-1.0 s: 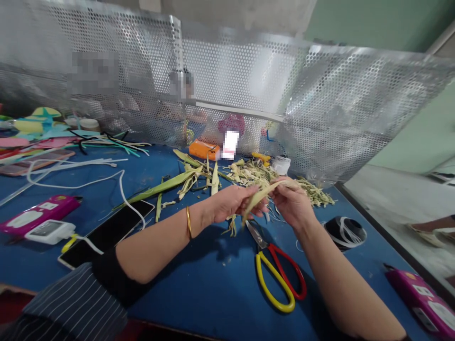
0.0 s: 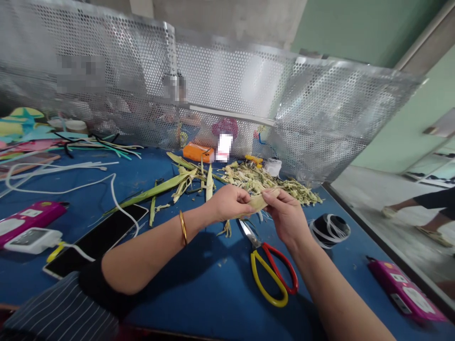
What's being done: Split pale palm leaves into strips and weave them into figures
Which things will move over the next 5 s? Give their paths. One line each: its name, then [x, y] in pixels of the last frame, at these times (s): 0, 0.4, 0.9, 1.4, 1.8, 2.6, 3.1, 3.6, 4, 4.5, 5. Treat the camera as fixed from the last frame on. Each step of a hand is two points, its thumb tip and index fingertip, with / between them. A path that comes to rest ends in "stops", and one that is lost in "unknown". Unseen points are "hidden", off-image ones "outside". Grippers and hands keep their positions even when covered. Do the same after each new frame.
pale palm leaf: [259, 201] [257, 209] [254, 181] [263, 207] [254, 214] [242, 196] [238, 193] [253, 194] [254, 196] [241, 189] [221, 186]
left hand: [256, 212]/[253, 212] [253, 212]/[250, 218] [261, 198]/[257, 195] [261, 220]/[255, 225] [260, 200]/[257, 206] [241, 184]/[240, 190] [237, 178]/[236, 185] [262, 197]/[254, 200] [262, 202]/[253, 205] [245, 193]/[239, 196] [226, 188]/[221, 191]
right hand: [263, 193]/[263, 193] [261, 206]/[262, 203] [267, 199]/[266, 201] [268, 200]/[269, 201] [259, 206]/[260, 210] [277, 203]/[279, 208] [281, 196]/[283, 191] [253, 209]/[255, 214] [254, 212]/[257, 217] [293, 198]/[293, 202] [263, 207]/[258, 200]

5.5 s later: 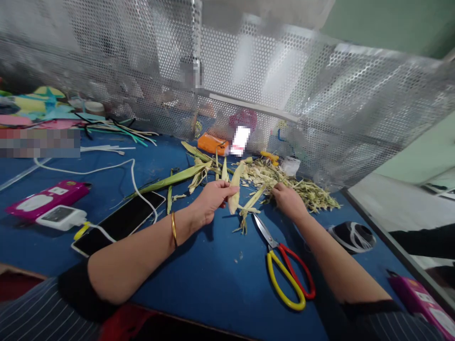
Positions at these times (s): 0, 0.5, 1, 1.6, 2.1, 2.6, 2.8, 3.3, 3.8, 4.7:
pale palm leaf: [235, 188] [231, 183] [230, 180] [256, 208] [262, 210] [262, 214] [262, 213] [233, 201] [224, 199] [250, 219]
narrow pale leaf strip: [254, 199] [248, 198] [240, 174] [244, 175] stops
left hand: [240, 190]/[236, 192] [237, 183]/[233, 186] [236, 180]/[232, 184] [266, 210]/[266, 203] [272, 209]/[266, 212] [274, 204]/[270, 211] [275, 198]/[268, 206] [245, 174]/[241, 182] [235, 168]/[232, 175] [265, 192]/[260, 204]
right hand: [275, 194]/[271, 196] [259, 192]/[253, 191] [245, 170]/[243, 173] [266, 217]/[268, 223] [285, 204]/[277, 205] [279, 210]/[279, 217] [284, 216]/[280, 222] [266, 275]/[265, 291] [338, 211]/[333, 221] [261, 208]/[263, 215]

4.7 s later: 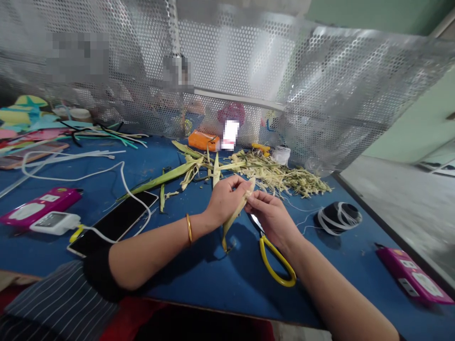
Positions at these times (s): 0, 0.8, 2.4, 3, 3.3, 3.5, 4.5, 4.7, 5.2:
pale palm leaf: [237, 208] [244, 201] [194, 167] [235, 158] [238, 157] [242, 160] [244, 172] [245, 173] [263, 172]
red and yellow scissors: [270, 248] [270, 248] [270, 248] [270, 242] [276, 241] [285, 215] [273, 197] [273, 196] [286, 176]
left hand: [251, 181]/[247, 193] [253, 188]/[250, 195] [198, 144]/[197, 151] [243, 154]/[239, 158] [242, 156]/[241, 159] [244, 161]/[243, 162] [251, 178]/[249, 179] [252, 176]/[249, 179] [267, 168]/[261, 174]
right hand: [247, 196]/[250, 203] [255, 196]/[257, 198] [361, 194]/[345, 206] [289, 264]/[271, 233] [287, 255]/[271, 231] [279, 232]/[273, 207] [263, 200]/[262, 198] [263, 198]/[264, 198] [271, 177]/[280, 171]

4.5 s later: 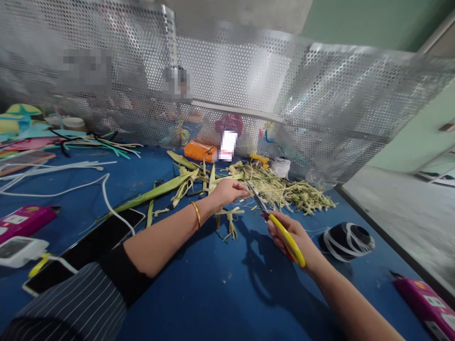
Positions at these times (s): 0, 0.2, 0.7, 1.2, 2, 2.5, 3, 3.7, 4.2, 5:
pale palm leaf: [242, 188] [243, 188] [263, 190] [261, 193] [247, 199] [262, 190] [259, 205] [227, 193] [230, 197] [228, 190]
red and yellow scissors: [275, 223] [275, 221] [289, 201] [284, 202] [261, 215] [293, 201] [290, 207] [291, 208] [274, 216] [273, 219]
left hand: [250, 194]/[248, 195] [251, 193]/[248, 195] [268, 186]/[261, 193] [263, 189]/[258, 194] [249, 175]/[246, 184] [250, 178]/[249, 181] [264, 191]/[261, 193] [242, 181]/[242, 181] [247, 191]/[247, 192] [244, 175]/[240, 177]
right hand: [264, 223]/[262, 217] [264, 220]/[264, 218] [272, 198]/[282, 190] [266, 201]/[276, 189] [242, 220]/[253, 203] [275, 203]/[279, 191] [274, 214]/[275, 199] [278, 211]/[277, 203] [260, 217]/[263, 215] [271, 220]/[274, 212]

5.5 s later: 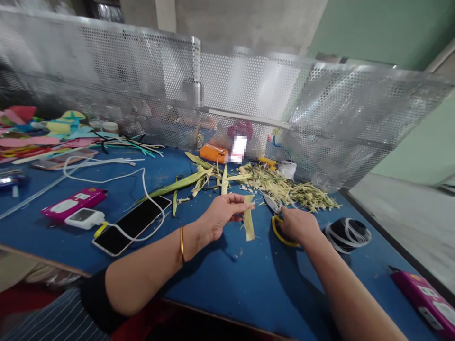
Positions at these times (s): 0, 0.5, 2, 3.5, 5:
pale palm leaf: [248, 219] [249, 229] [252, 222] [261, 214] [253, 199]
left hand: [253, 206]/[250, 204] [253, 213]/[252, 214] [251, 208]/[248, 209] [260, 221]/[248, 228] [256, 216]/[253, 218]
right hand: [282, 222]/[283, 218] [255, 209]/[256, 216] [249, 220]/[254, 232] [267, 206]/[269, 210] [259, 221]/[252, 222]

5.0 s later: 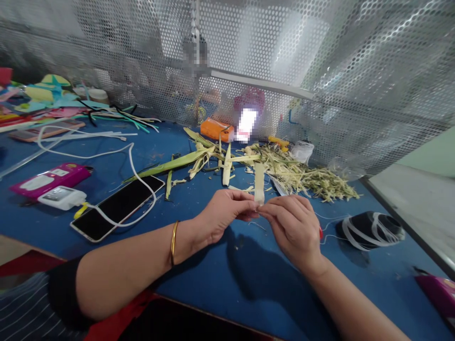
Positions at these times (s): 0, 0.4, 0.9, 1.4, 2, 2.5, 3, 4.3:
right hand: [265, 211]/[257, 212] [264, 205]/[262, 213] [264, 204]/[269, 204] [263, 204]/[269, 202] [265, 206]/[265, 204] [264, 210]/[257, 210] [265, 208]/[260, 212] [263, 204]/[263, 206]

